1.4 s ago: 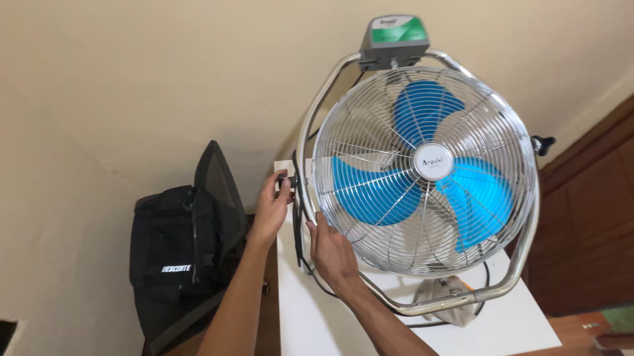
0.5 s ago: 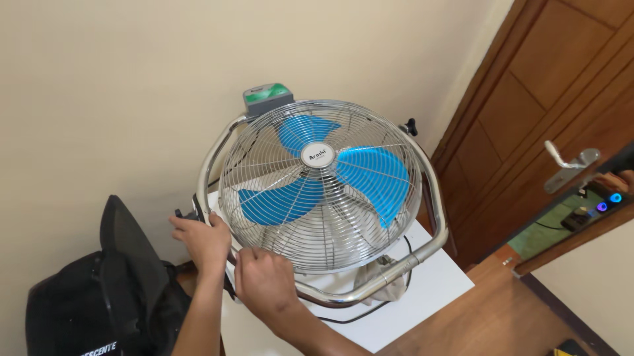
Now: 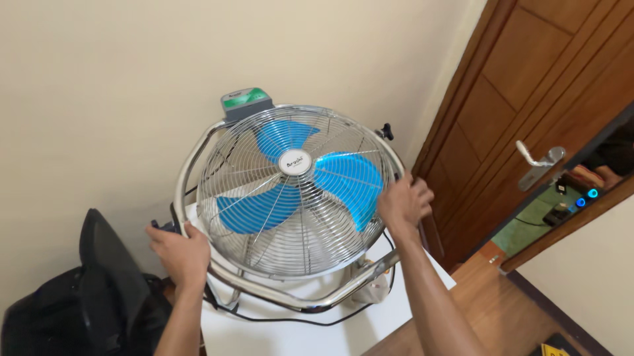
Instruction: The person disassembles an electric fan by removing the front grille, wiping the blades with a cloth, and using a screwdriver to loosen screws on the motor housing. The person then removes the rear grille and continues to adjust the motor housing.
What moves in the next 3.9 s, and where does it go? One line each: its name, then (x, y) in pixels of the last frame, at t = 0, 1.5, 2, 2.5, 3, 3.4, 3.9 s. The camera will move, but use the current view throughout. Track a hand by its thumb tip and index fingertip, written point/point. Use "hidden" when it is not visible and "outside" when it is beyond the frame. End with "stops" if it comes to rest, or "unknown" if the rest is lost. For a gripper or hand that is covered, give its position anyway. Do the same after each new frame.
chrome electric fan with blue blades: (292, 190) (305, 134) (305, 124) (301, 130) stops
black tilt knob: (386, 132) (386, 132) (397, 87) (383, 100) (377, 109) (388, 94) (393, 88)
black tilt knob: (161, 228) hidden hidden (302, 119) stops
left hand: (187, 224)/(147, 226) (363, 126)/(355, 108) (351, 112)/(351, 108) (347, 122)/(346, 111) (347, 112)/(346, 111) stops
right hand: (390, 183)/(407, 171) (367, 184)/(374, 186) (375, 114)/(365, 107) (358, 111)/(361, 121) (351, 116)/(361, 130) (370, 112)/(362, 115) (373, 108)/(365, 108)

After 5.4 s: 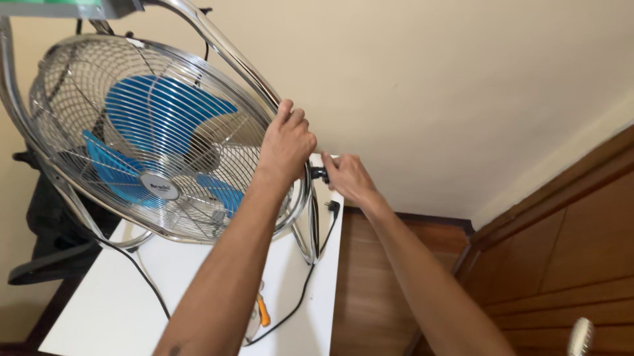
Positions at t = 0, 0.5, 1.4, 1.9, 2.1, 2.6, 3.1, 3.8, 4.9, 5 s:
chrome electric fan with blue blades: (161, 148) (167, 150) (273, 173) stops
black tilt knob: (321, 174) (322, 172) (348, 187) (361, 195) stops
left hand: (296, 162)/(299, 146) (293, 162)/(297, 149) (338, 173)/(346, 160) (409, 264)/(407, 248) (421, 250)/(416, 243) (415, 228)/(412, 225) (405, 237)/(404, 234) stops
right hand: (324, 155)/(330, 179) (324, 175)/(324, 161) (355, 209)/(355, 206) (426, 234)/(426, 232) (423, 235)/(420, 233) (410, 216)/(407, 213) (398, 218)/(396, 210) (402, 230)/(402, 227) (404, 214)/(400, 213) (401, 215)/(399, 217)

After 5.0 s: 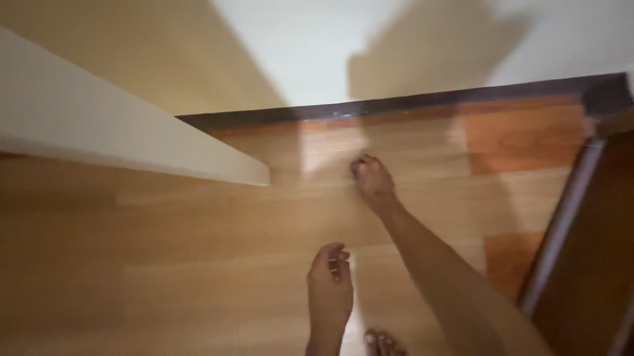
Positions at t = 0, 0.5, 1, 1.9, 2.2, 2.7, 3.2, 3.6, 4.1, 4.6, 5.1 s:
left hand: (343, 257)/(342, 246) (331, 232)/(326, 219) unknown

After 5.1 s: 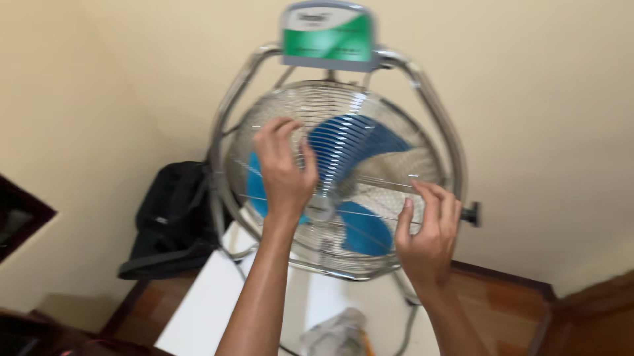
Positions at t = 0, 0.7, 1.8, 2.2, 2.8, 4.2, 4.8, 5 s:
chrome electric fan with blue blades: (335, 178) (335, 182) (315, 179) (314, 182) (317, 181) (321, 182) (328, 186) (327, 187)
black tilt knob: (239, 171) (219, 181) (244, 188) (236, 185) (231, 183) (234, 180) (243, 189) (236, 185)
left hand: (303, 143)/(297, 124) (213, 185)/(220, 173) (239, 175)/(241, 188) (228, 168)/(234, 182) (222, 174)/(226, 179) (224, 164)/(231, 175) (233, 172)/(237, 185) (227, 160)/(236, 178)
right hand: (407, 202)/(414, 182) (278, 78)/(279, 76) (241, 115)/(258, 118) (247, 114)/(262, 118) stops

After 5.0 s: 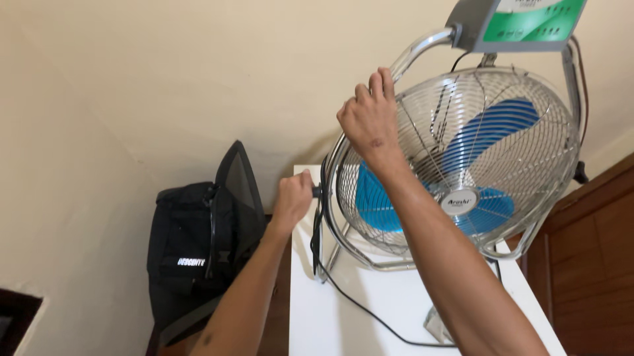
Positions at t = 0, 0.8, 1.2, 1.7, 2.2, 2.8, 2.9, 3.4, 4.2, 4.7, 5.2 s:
chrome electric fan with blue blades: (454, 166) (453, 164) (455, 167) (454, 165) (456, 163) (458, 159) (458, 159) (458, 159) (425, 156) (421, 160) (440, 169)
left hand: (303, 165)/(310, 183) (314, 176)/(312, 180) (308, 152)/(309, 173) (314, 165)/(315, 181) (333, 196)/(325, 167) (304, 170)/(304, 169) (301, 165)/(300, 159) (520, 236)/(544, 221) outside (623, 178)/(630, 98) (498, 99)/(492, 74)
right hand: (346, 103)/(357, 104) (347, 102)/(359, 105) (349, 104)/(361, 106) (344, 104)/(356, 105) (337, 175)/(341, 178) (345, 209)/(346, 209) (354, 217)/(354, 216) (550, 230)/(549, 225) outside/(629, 139) (622, 133)/(607, 148) (582, 71)/(581, 62)

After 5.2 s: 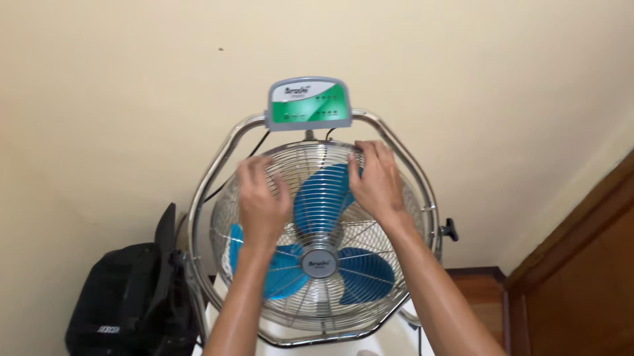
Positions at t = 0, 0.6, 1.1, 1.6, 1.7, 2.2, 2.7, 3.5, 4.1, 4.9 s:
chrome electric fan with blue blades: (317, 232) (319, 239) (316, 236) (316, 237) (316, 237) (313, 246) (333, 244) (337, 245) (330, 246) (330, 248)
left hand: (283, 178)/(272, 159) (313, 170)/(282, 149) (308, 171)/(276, 156) (310, 172)/(275, 157) (309, 173)/(273, 156) (261, 181)/(244, 166) (269, 246)/(219, 198) (266, 253)/(219, 197) (262, 252)/(223, 198) (208, 225)/(209, 214)
right hand: (356, 152)/(359, 144) (318, 141)/(338, 150) (321, 143)/(340, 144) (330, 141)/(350, 139) (338, 137)/(354, 140) (285, 174)/(294, 169) (243, 172)/(254, 168) (243, 164)/(259, 173) (250, 169)/(250, 167) (228, 184)/(236, 177)

